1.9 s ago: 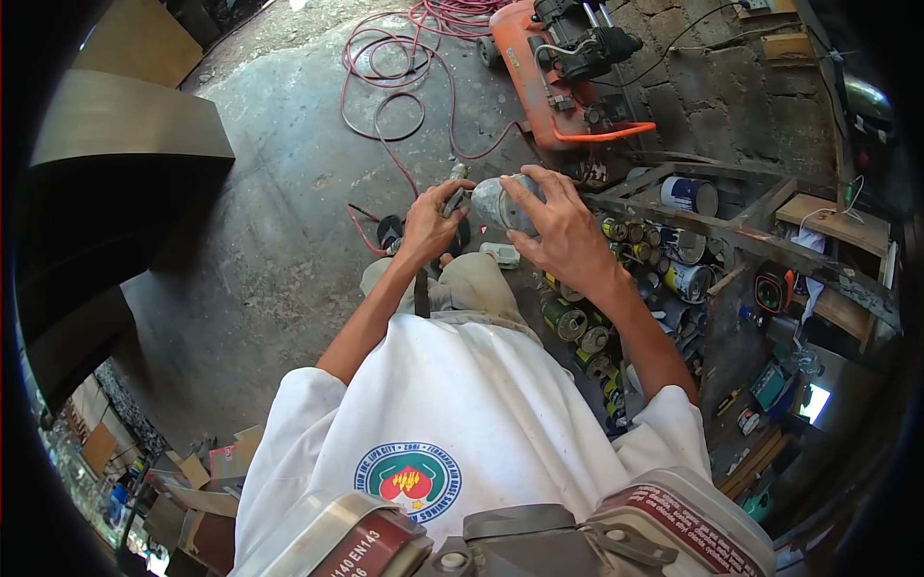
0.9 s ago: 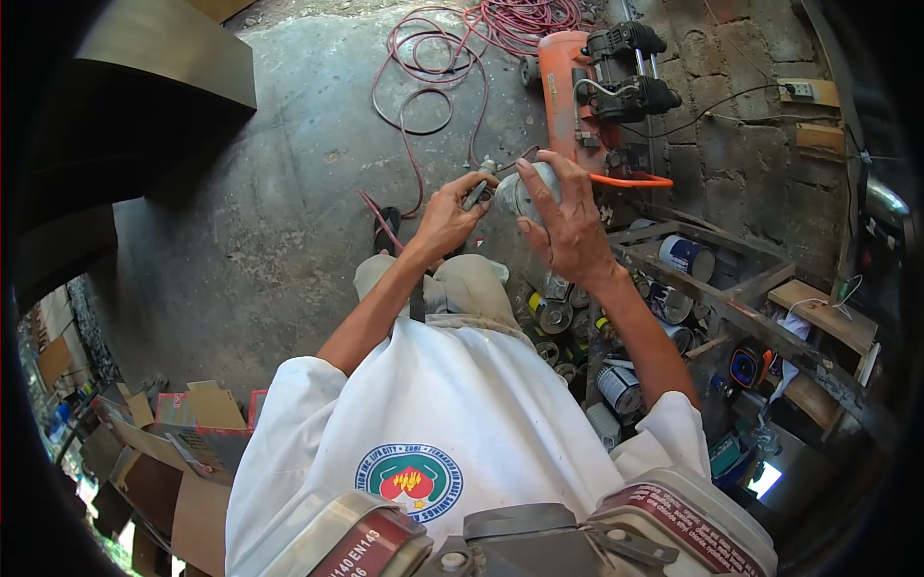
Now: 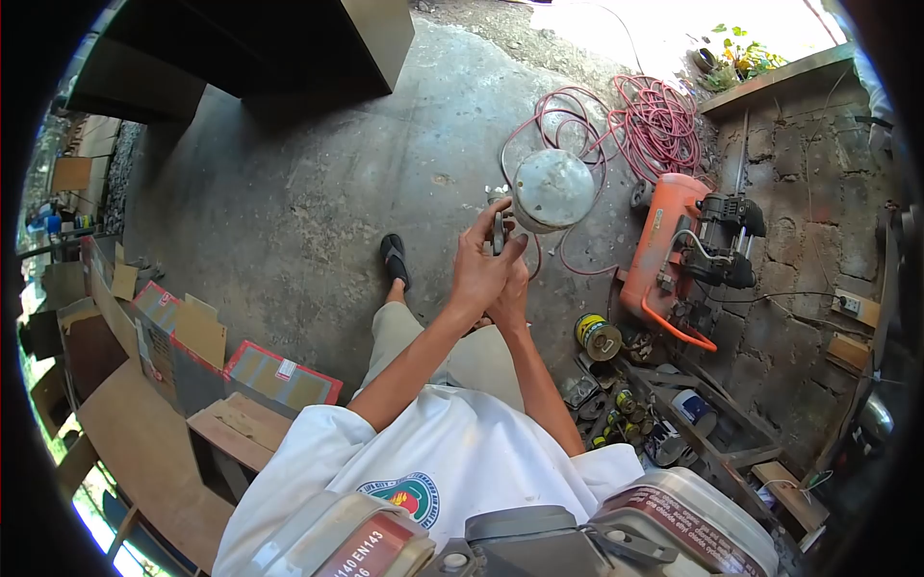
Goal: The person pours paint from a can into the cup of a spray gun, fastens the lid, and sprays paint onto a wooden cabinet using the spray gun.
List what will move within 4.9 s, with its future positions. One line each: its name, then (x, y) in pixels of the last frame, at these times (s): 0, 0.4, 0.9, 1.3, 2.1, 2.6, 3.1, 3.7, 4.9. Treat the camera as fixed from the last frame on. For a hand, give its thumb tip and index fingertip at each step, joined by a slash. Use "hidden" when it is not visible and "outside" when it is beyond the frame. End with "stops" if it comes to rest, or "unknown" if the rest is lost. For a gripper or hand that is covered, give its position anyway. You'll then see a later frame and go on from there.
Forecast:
metal spray gun with lidded paint cup: (531, 202) (446, 140) (406, 134) (389, 129) (386, 163) (411, 120) (449, 166) (546, 217) (527, 249)
red air hose: (537, 260) (399, 222) (443, 190) (432, 183) (432, 204) (433, 203) (383, 230) (435, 231) (547, 292)
left hand: (520, 237)/(512, 209) (410, 218)/(422, 214) (386, 193)/(395, 198) (397, 124)/(380, 94) (353, 151)/(336, 142) (393, 175)/(401, 178) (422, 225)/(434, 233) (381, 264)/(383, 270) (517, 266)/(524, 263)
right hand: (475, 268)/(501, 232) (406, 176)/(411, 170) (378, 163)/(381, 163) (372, 184)/(376, 170) (368, 189)/(377, 187) (385, 138)/(395, 145) (419, 182)/(428, 186) (512, 221)/(525, 228) (495, 285)/(525, 269)

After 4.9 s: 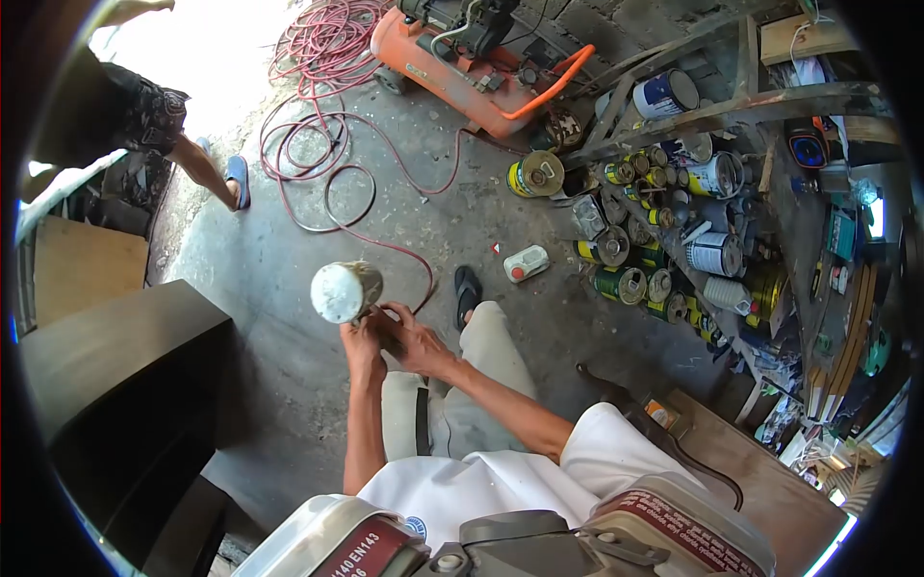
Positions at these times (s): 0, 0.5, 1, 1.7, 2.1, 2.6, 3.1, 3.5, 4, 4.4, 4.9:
metal spray gun with lidded paint cup: (355, 299) (350, 254) (395, 237) (412, 228) (394, 256) (322, 389) (247, 445) (221, 468) (185, 474) (172, 474) (186, 473)
red air hose: (426, 268) (448, 212) (454, 191) (458, 181) (416, 194) (334, 375) (328, 454) (271, 478) (234, 490) (213, 491) (218, 486)
left hand: (373, 315)/(372, 304) (360, 253)/(358, 255) (396, 229)/(387, 235) (413, 216)/(402, 229) (390, 256)/(386, 253) (340, 431)/(323, 431) (431, 532)/(435, 527) (378, 531)/(384, 526) (334, 542)/(340, 536) (308, 563)/(314, 559) (294, 564)/(300, 560)
right hand: (388, 346)/(376, 310) (545, 114)/(553, 104) (525, 96)/(535, 92) (556, 100)/(550, 98) (429, 262)/(407, 233) (353, 408)/(337, 402) (270, 456)/(264, 444) (240, 479)/(232, 470) (202, 485)/(198, 475) (185, 483)/(181, 473) (199, 483)/(200, 474)

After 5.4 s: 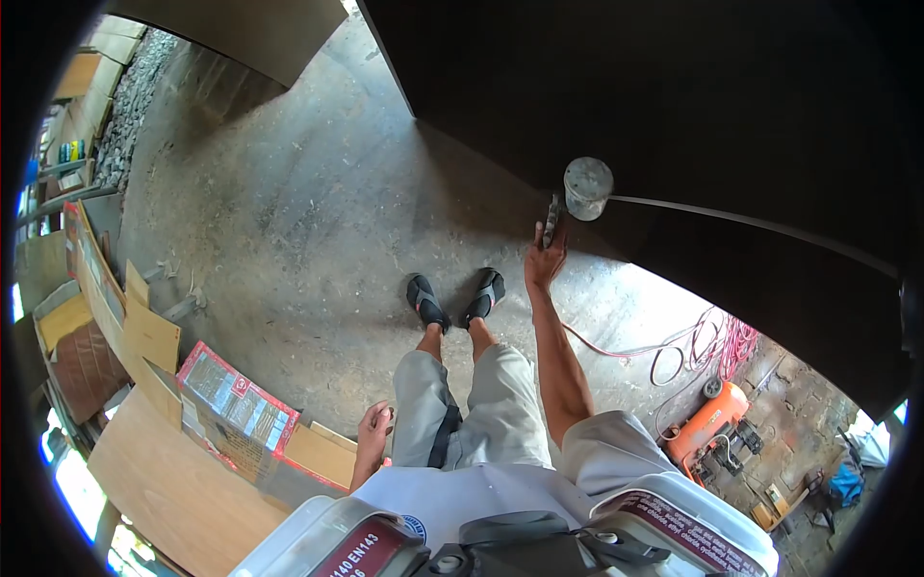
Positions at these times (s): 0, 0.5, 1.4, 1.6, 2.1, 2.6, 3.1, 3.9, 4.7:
metal spray gun with lidded paint cup: (572, 203) (587, 247) (659, 302) (670, 305) (685, 268) (661, 261) (502, 265) (251, 142) (220, 50)
red air hose: (595, 348) (577, 342) (540, 338) (547, 337) (573, 338) (555, 344) (518, 354) (288, 263) (194, 147)
left hand: (386, 411)/(386, 404) (346, 411)/(347, 404) (287, 380)/(287, 371) (304, 387)/(303, 377) (308, 382)/(307, 372) (321, 395)/(320, 386) (296, 401)/(298, 392) (183, 363)/(191, 362) (125, 250)/(134, 252)
right hand: (540, 223)/(561, 213) (548, 259)/(566, 252) (629, 287)/(634, 293) (642, 290)/(646, 295) (654, 267)/(655, 266) (632, 265)/(623, 270) (476, 287)/(483, 282) (237, 176)/(250, 164) (201, 82)/(213, 79)

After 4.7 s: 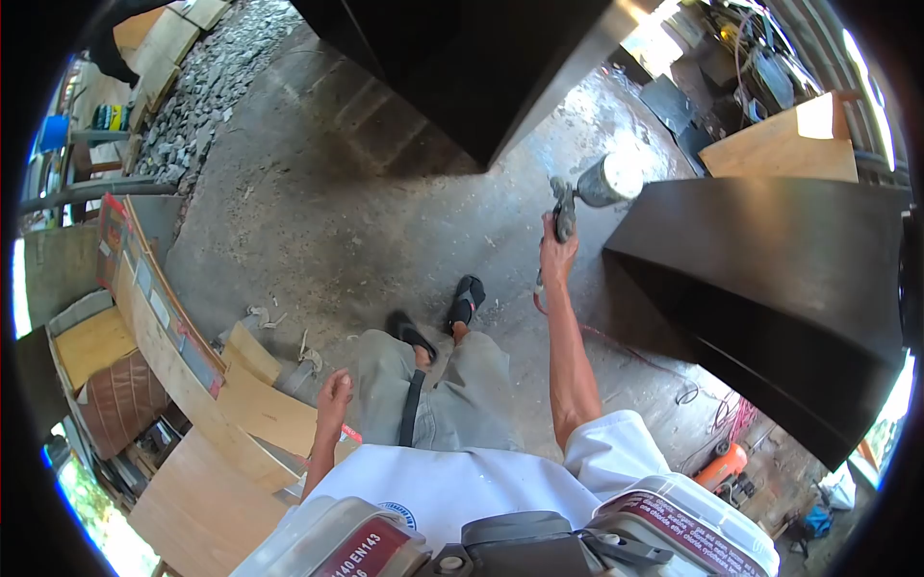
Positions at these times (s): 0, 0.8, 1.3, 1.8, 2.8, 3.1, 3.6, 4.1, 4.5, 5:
metal spray gun with lidded paint cup: (586, 193) (337, 105) (301, 30) (318, 44) (469, 100) (454, 52) (374, 67) (318, 8) outside (321, 9)
red air hose: (540, 303) (382, 229) (331, 152) (343, 159) (382, 200) (401, 186) (398, 191) (302, 97) (307, 66) (300, 87)
left hand: (347, 378)/(348, 372) (267, 273)/(263, 258) (252, 260)/(251, 248) (252, 264)/(253, 251) (270, 274)/(271, 261) (275, 269)/(275, 257) (250, 221)/(248, 210) (205, 175)/(209, 165) (202, 172)/(207, 163) (200, 169)/(206, 159)
right hand: (548, 217)/(554, 214) (313, 134)/(326, 126) (281, 55)/(297, 47) (300, 68)/(315, 56) (434, 108)/(452, 108) (424, 71)/(436, 79) (344, 91)/(364, 86) (297, 28)/(313, 25) outside (296, 31)/(310, 36)

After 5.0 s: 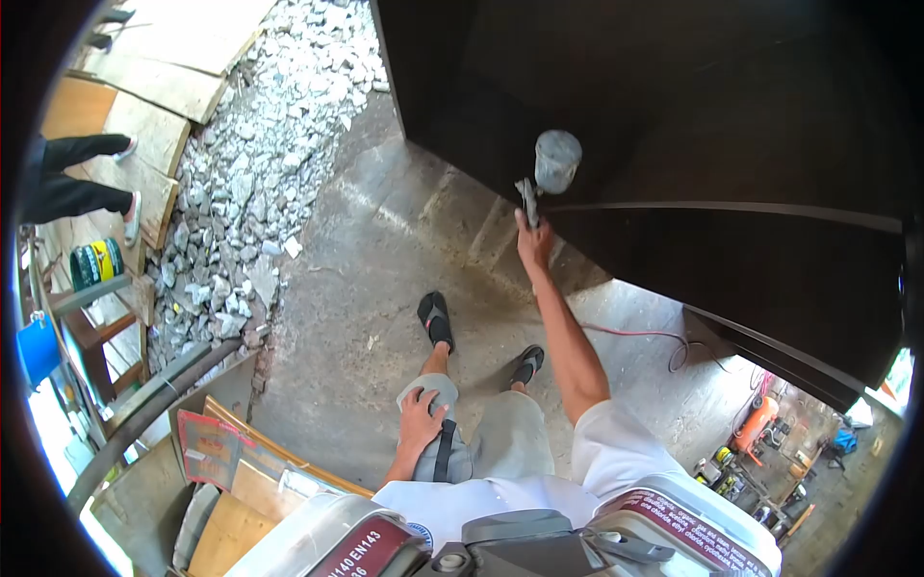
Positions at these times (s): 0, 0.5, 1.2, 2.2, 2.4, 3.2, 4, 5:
metal spray gun with lidded paint cup: (543, 179) (704, 233) hidden hidden hidden hidden hidden hidden
red air hose: (606, 330) (681, 384) (773, 552) (833, 516) hidden hidden hidden hidden
left hand: (446, 410)/(437, 392) (447, 308)/(433, 286) unknown
right hand: (517, 211)/(528, 215) (641, 258)/(639, 250) (845, 494)/(840, 482) unknown

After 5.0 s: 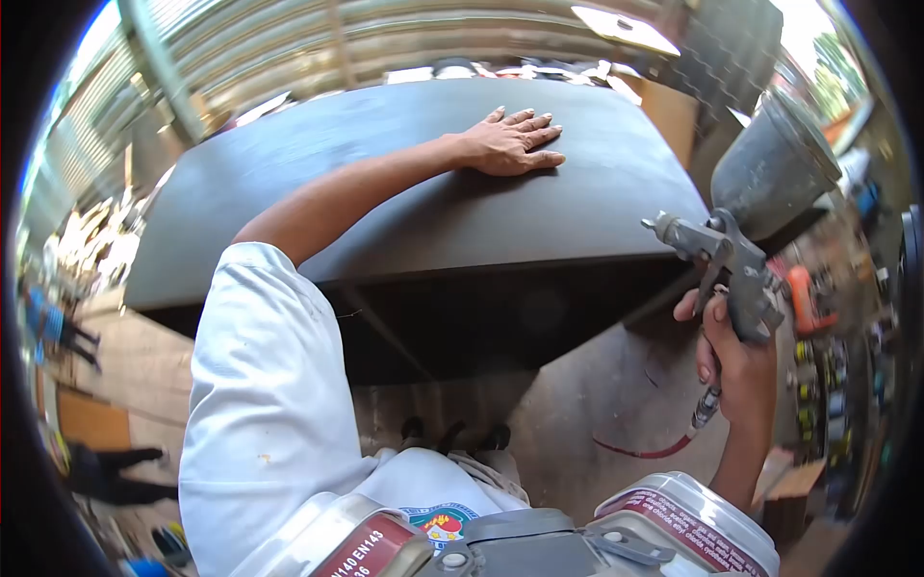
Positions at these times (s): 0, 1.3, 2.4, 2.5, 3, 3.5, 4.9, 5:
metal spray gun with lidded paint cup: (739, 231) (270, 198) (520, 189) (549, 219) (773, 301) (819, 331) (172, 270) (185, 262)
red air hose: (638, 453) (314, 477) (384, 467) (382, 470) (583, 485) (682, 450) (267, 496) (275, 495)
left hand: (557, 163)/(555, 128) (289, 333)/(295, 251) (563, 363)/(585, 349) (534, 288)/(554, 222) (647, 214)/(642, 174) (704, 191)/(710, 178) (165, 316)/(160, 279) (152, 295)/(145, 269)
right hand: (716, 295)/(696, 297) (272, 288)/(310, 242) (530, 318)/(538, 262) (550, 344)/(551, 306) (747, 364)/(722, 380) (801, 368)/(781, 372) (194, 356)/(215, 315) (204, 355)/(232, 310)

